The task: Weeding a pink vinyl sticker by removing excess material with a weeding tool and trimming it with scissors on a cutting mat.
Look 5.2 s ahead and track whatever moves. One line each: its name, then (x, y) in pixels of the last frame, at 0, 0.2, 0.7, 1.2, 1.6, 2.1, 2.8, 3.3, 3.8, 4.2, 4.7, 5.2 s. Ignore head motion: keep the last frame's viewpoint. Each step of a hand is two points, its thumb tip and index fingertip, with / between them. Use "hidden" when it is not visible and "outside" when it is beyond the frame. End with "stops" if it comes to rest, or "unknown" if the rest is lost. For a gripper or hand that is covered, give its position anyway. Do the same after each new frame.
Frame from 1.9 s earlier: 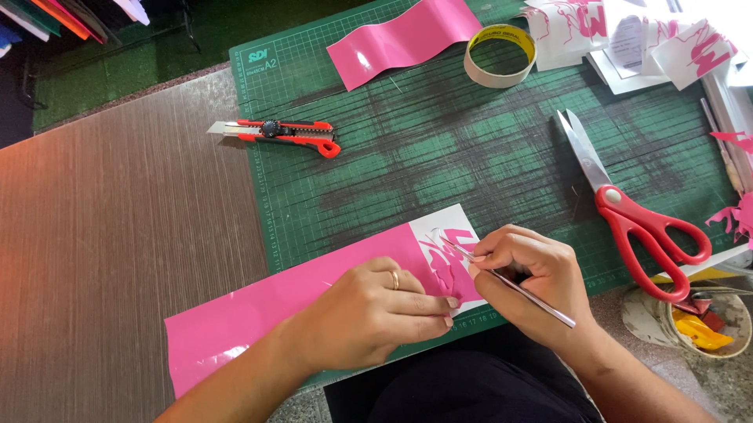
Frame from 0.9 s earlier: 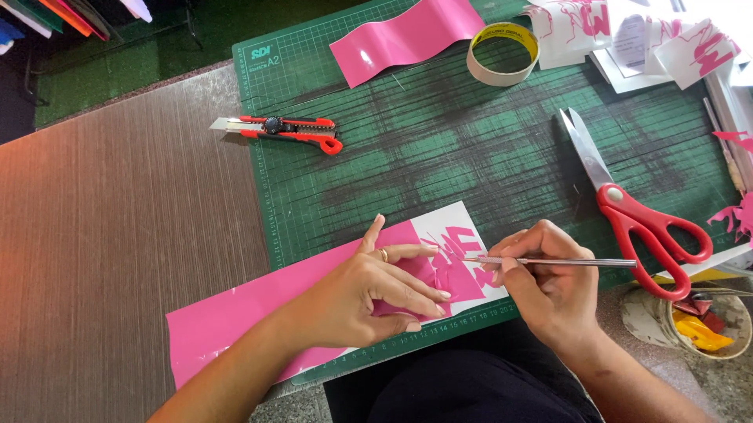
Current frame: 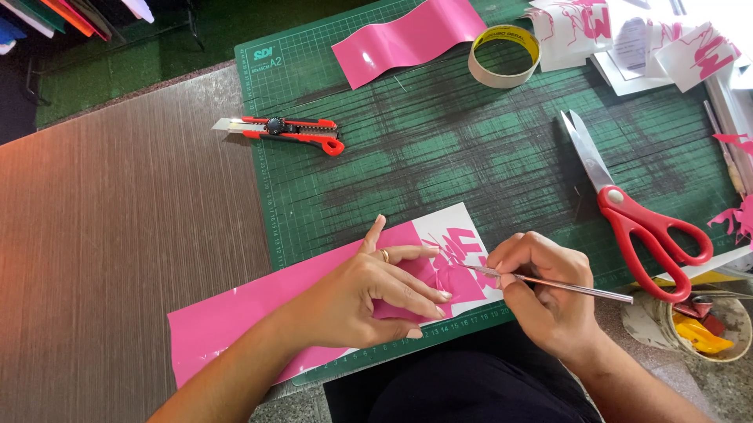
metal weeding tool: (545, 282) (543, 282) (537, 293) (524, 326) (522, 333) (538, 303) (532, 303) (531, 303) (572, 272) (571, 305) (564, 312) (564, 313)
ragged pink vinyl scrap: (456, 282) (457, 282) (456, 283) (454, 285) (455, 287) (458, 286) (456, 288) (454, 295) (458, 295) (458, 296) (459, 300) (455, 304)
left hand: (424, 337)/(443, 318) (424, 338)/(443, 318) (423, 338)/(446, 318) (422, 342)/(446, 319) (426, 341)/(443, 322) (428, 341)/(440, 329) (425, 347)/(438, 338) (436, 373)/(446, 367) (439, 378)/(454, 367) (437, 380)/(455, 368) (438, 384)/(454, 373) (430, 373)/(448, 357)
right hand: (509, 277)/(505, 280) (507, 277)/(503, 280) (499, 284)/(493, 285) (494, 299)/(489, 312) (492, 303)/(490, 315) (496, 285)/(490, 284) (498, 289)/(492, 290) (503, 292)/(494, 292) (519, 256)/(506, 239) (495, 287)/(522, 294) (499, 288)/(515, 298) (501, 291)/(513, 300)

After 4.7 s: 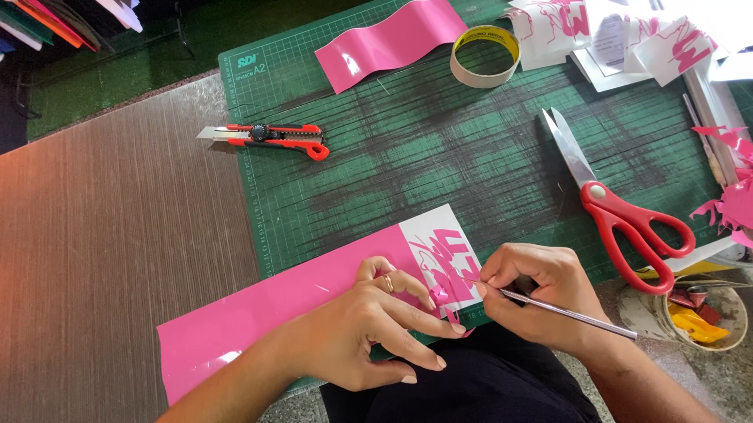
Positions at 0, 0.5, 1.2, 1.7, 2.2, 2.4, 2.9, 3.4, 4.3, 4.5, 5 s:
metal weeding tool: (549, 308) (550, 309) (549, 310) (551, 316) (550, 290) (550, 288) (541, 289) (542, 295) (547, 289) stops
ragged pink vinyl scrap: (445, 300) (439, 304) (442, 310) (443, 313) (441, 313) (442, 313) (443, 315) (443, 314) (443, 319) (443, 322) (451, 329)
left hand: (426, 385)/(441, 373) (416, 374)/(434, 358) (414, 391)/(427, 375) (414, 397)/(429, 379) (413, 400)/(429, 379) (413, 401)/(427, 381) (412, 402)/(428, 380) (412, 403)/(428, 381) (412, 404)/(427, 383) (412, 405)/(428, 386) (419, 420)/(432, 403)
right hand: (486, 287)/(501, 296) (487, 289)/(500, 297) (488, 289)/(498, 298) (496, 286)/(483, 275) (497, 289)/(476, 295) (501, 287)/(479, 295) (492, 287)/(467, 294) (493, 293)/(470, 300) (497, 286)/(477, 296) stops

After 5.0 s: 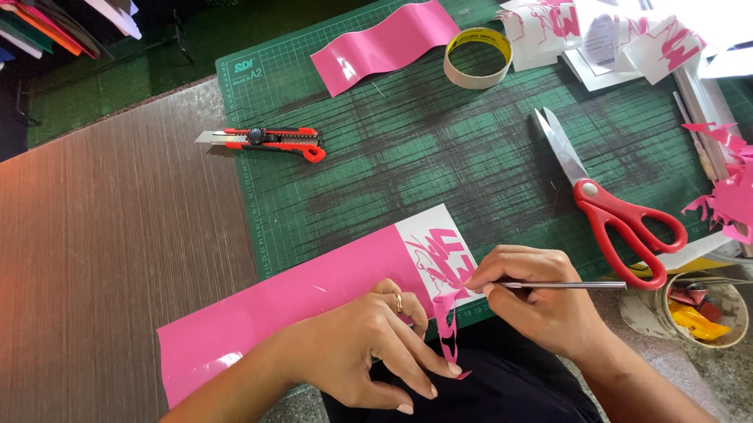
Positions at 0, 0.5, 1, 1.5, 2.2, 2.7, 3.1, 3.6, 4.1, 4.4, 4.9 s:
metal weeding tool: (540, 284) (542, 281) (536, 284) (537, 280) (562, 289) (556, 288) (556, 288) (555, 288) (563, 275) (559, 283) (564, 281)
ragged pink vinyl scrap: (446, 325) (448, 327) (454, 331) (455, 332) (454, 332) (452, 334) (452, 335) (444, 349) stops
left hand: (415, 416)/(428, 399) (410, 422)/(429, 400) outside/(427, 411) outside/(425, 415) outside/(425, 412) outside/(424, 412) outside/(422, 417) outside outside/(413, 422) stops
right hand: (495, 284)/(472, 295) (491, 281)/(472, 290) (491, 284)/(466, 293) (487, 282)/(465, 290) (495, 287)/(498, 295) (495, 290)/(494, 296) (494, 290)/(494, 296) (492, 290)/(494, 296) (488, 281)/(495, 283) (497, 287)/(501, 292) (503, 288)/(505, 294)

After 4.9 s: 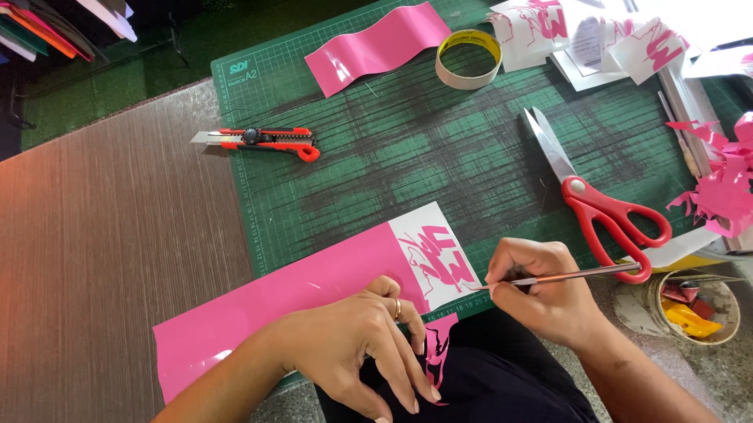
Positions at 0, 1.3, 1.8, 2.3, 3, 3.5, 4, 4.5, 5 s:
metal weeding tool: (555, 277) hidden outside (694, 235) (497, 315) (490, 317) (502, 302) (495, 299) (497, 305)
left hand: outside/(413, 413) (384, 363)/(414, 352) (405, 278)/(411, 283) (420, 289)/(412, 264) (420, 287)/(410, 249) (418, 285)/(410, 250) (417, 287)/(414, 244) (414, 283)/(397, 239) (407, 281)/(411, 227)

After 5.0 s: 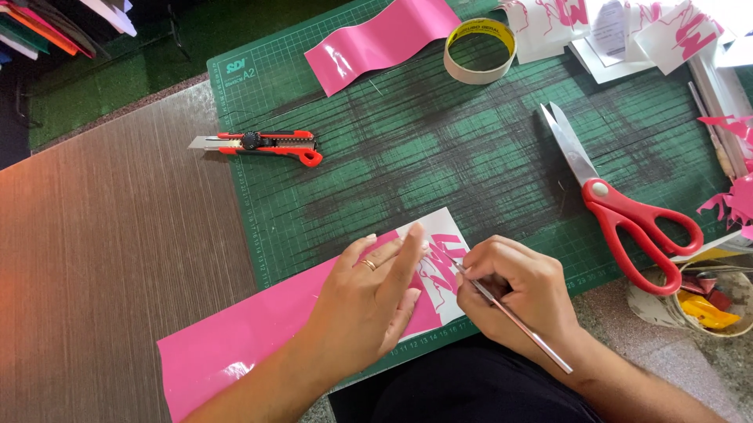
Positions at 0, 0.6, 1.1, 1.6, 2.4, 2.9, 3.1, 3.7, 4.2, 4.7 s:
metal weeding tool: (512, 316) (497, 323) (501, 318) (503, 320) (509, 315) (524, 310) (542, 279) (548, 256) stops
left hand: (415, 289)/(419, 235) (414, 289)/(420, 235) (417, 289)/(425, 234) (413, 290)/(423, 234) (407, 293)/(443, 252) (397, 297)/(448, 260) (407, 289)/(448, 260) (403, 296)/(450, 262) (425, 294)/(457, 270) (412, 294)/(454, 270)
right hand: (463, 278)/(471, 282) (452, 280)/(468, 298) (456, 279)/(474, 294) (459, 280)/(475, 293) (463, 278)/(476, 288) (471, 281)/(483, 287) (473, 256)/(467, 244) (486, 258)/(478, 267) (485, 259)/(479, 274) (492, 261)/(481, 271)

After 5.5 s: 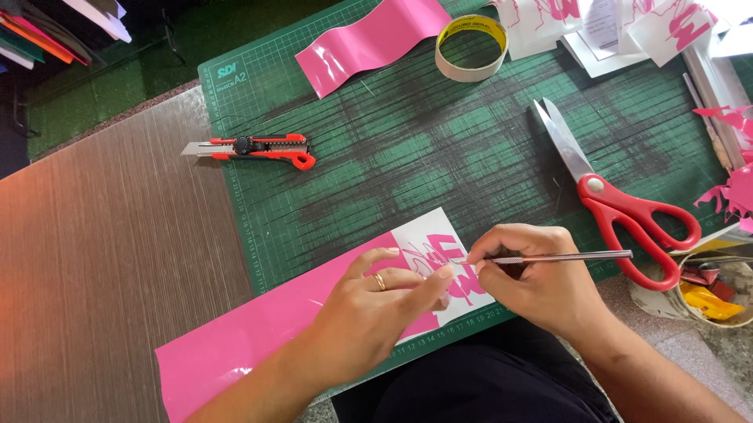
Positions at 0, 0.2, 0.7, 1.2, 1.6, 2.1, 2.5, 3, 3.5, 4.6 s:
metal weeding tool: (545, 257) (568, 254) (543, 301) (497, 280) (501, 292) (517, 301) (510, 296) (508, 297) (540, 325) outside
left hand: (414, 298)/(445, 271) (407, 308)/(403, 235) (382, 318)/(378, 224) (378, 343)/(397, 262) (387, 334)/(398, 274) (385, 329)/(399, 267) (387, 329)/(401, 271) (391, 323)/(404, 277) (381, 302)/(394, 250) (378, 297)/(389, 245)
right hand: (486, 268)/(471, 272) (491, 252)/(480, 244) (463, 283)/(492, 281) (403, 274)/(446, 258) (406, 280)/(454, 270) (421, 285)/(474, 277) (412, 285)/(470, 279) (413, 271)/(471, 273) (449, 295)/(516, 306) outside

